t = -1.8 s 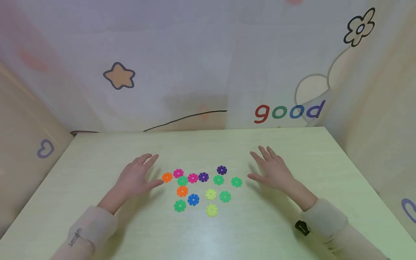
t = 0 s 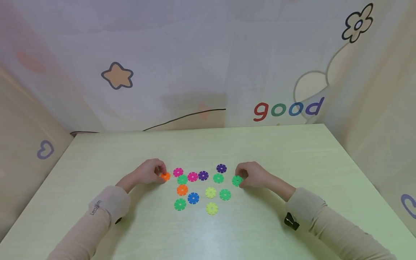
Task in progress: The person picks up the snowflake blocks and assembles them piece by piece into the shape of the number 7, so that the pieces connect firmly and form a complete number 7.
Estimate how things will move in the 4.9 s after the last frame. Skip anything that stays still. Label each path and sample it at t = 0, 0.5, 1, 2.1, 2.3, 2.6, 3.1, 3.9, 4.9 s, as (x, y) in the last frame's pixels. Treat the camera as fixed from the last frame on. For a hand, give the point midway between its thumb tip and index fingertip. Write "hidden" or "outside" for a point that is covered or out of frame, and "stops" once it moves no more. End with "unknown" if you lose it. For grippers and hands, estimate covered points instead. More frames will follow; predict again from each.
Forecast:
orange snowflake block: (165, 176) (164, 176) (165, 175) (175, 167) (178, 167) (181, 165) (190, 168) (199, 173) (200, 175)
green snowflake block: (237, 181) (237, 182) (239, 179) (232, 170) (230, 169) (227, 167) (220, 170) (213, 173) (211, 176)
left hand: (171, 174) (171, 174) (172, 171) (181, 165) (183, 164) (186, 163) (194, 166) (202, 169) (205, 171)
right hand: (238, 178) (239, 179) (241, 179) (233, 170) (230, 169) (227, 168) (220, 169) (215, 174) (214, 177)

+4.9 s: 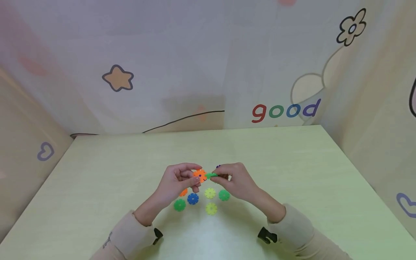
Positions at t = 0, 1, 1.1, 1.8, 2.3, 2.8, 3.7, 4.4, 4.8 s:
orange snowflake block: (200, 176) (202, 177) (201, 178) (193, 174) stops
green snowflake block: (211, 176) (212, 176) (212, 177) (203, 173) stops
left hand: (204, 171) (207, 174) (206, 174) (198, 171) stops
right hand: (213, 177) (214, 177) (214, 177) (221, 178) (226, 183) (229, 189) (229, 191) (230, 186) (228, 182)

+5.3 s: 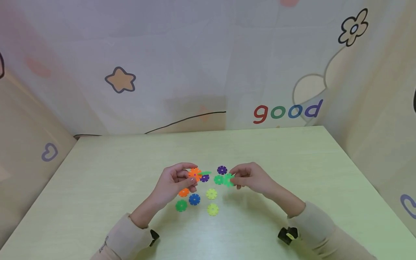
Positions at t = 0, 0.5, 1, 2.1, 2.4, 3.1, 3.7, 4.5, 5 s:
orange snowflake block: (195, 174) (195, 175) (197, 176) (197, 177) (198, 179) (198, 181) (197, 181) (193, 183) (189, 181)
green snowflake block: (205, 173) (206, 173) (207, 175) (207, 178) (207, 179) (207, 181) (207, 181) (203, 182) hidden
green snowflake block: (229, 180) (227, 175) (223, 174) (220, 177) (218, 178) (217, 180) (216, 180) (212, 182) (208, 179)
left hand: (200, 172) (201, 172) (201, 173) (202, 175) (203, 176) (203, 178) (203, 178) (209, 180) (205, 179)
right hand: (230, 175) (229, 171) (225, 171) (222, 172) (221, 174) (220, 177) (218, 175) (215, 177) (220, 171)

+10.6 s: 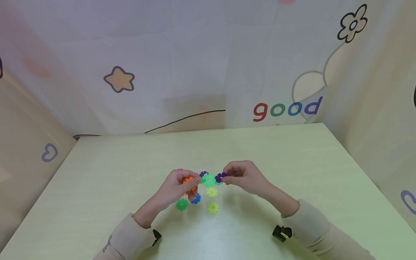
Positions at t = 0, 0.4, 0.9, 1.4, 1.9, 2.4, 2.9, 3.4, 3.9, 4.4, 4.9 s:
green snowflake block: (200, 181) (200, 181) (198, 181) (198, 181) (194, 181) (191, 181) stops
purple snowflake block: (221, 177) (220, 178) (218, 179) (218, 179) (214, 179) (211, 178) stops
green snowflake block: (218, 182) (218, 182) (218, 182) (218, 182) (218, 182) (218, 182) (218, 182) (220, 180) (221, 179) (224, 177) (225, 176)

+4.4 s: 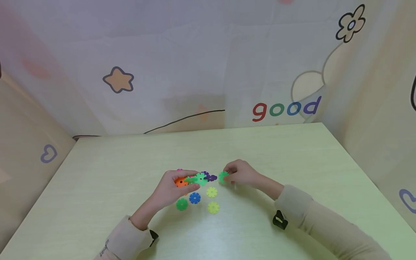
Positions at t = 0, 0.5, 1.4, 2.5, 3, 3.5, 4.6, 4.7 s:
orange snowflake block: (181, 182) (181, 182) (183, 183) (183, 183) (183, 184) (185, 184) (194, 197) (195, 201)
green snowflake block: (190, 180) (190, 180) (192, 181) (192, 181) (192, 182) (194, 182) (201, 190) (201, 193)
green snowflake block: (201, 178) (201, 178) (202, 179) (203, 179) (203, 180) (204, 180) (207, 182) (207, 184)

